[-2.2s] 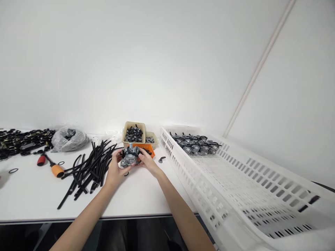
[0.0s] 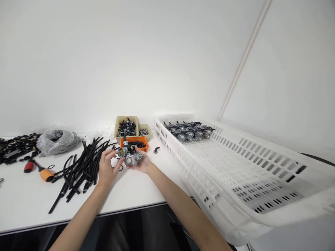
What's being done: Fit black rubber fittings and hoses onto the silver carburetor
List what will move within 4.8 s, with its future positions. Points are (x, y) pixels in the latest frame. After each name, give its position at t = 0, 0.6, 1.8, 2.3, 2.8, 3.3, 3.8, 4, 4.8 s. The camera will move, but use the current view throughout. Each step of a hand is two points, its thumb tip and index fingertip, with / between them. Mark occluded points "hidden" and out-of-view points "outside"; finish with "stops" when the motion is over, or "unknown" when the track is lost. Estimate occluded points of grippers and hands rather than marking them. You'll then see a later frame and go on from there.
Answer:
silver carburetor with black hoses: (130, 154) (129, 155) (129, 154) (130, 154) (130, 154) (126, 158) (126, 159) (126, 160) (128, 166)
left hand: (121, 158)/(117, 151) (121, 156)/(122, 150) (120, 157)/(122, 152) (121, 157)/(121, 150) (121, 157)/(118, 150) (119, 157)/(119, 149) (122, 157)/(118, 156) (121, 156)/(118, 158) (124, 158)/(122, 156)

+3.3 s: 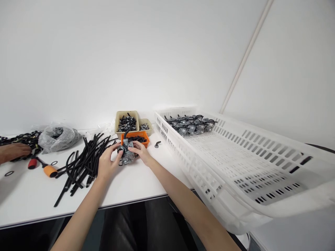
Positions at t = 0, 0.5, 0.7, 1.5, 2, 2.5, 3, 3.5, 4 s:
silver carburetor with black hoses: (127, 153) (127, 154) (127, 154) (130, 161) stops
left hand: (121, 152)/(120, 145) (123, 152)/(119, 151) (123, 151)/(120, 153) (126, 153)/(124, 151) (126, 151)/(123, 150) (125, 152)/(121, 150) (120, 148)/(122, 151) (122, 151)/(122, 148) (122, 151)/(122, 147)
right hand: (128, 148)/(129, 144) (126, 151)/(131, 147) (125, 153)/(131, 148) (129, 147)/(133, 150) (128, 146)/(127, 147) (128, 147)/(130, 149) (128, 146)/(133, 150) stops

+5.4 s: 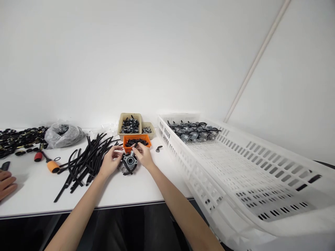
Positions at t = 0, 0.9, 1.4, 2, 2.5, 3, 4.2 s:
left hand: (123, 153)/(122, 149) (121, 153)/(119, 145) (121, 154)/(122, 147) (123, 156)/(125, 148) (124, 160)/(126, 148) (123, 159)/(124, 148) (124, 156)/(126, 147)
right hand: (132, 148)/(131, 148) (128, 153)/(124, 155) (129, 154)/(124, 154) (129, 153)/(124, 154) (128, 153)/(124, 154) (129, 153)/(124, 154) (129, 151)/(124, 151)

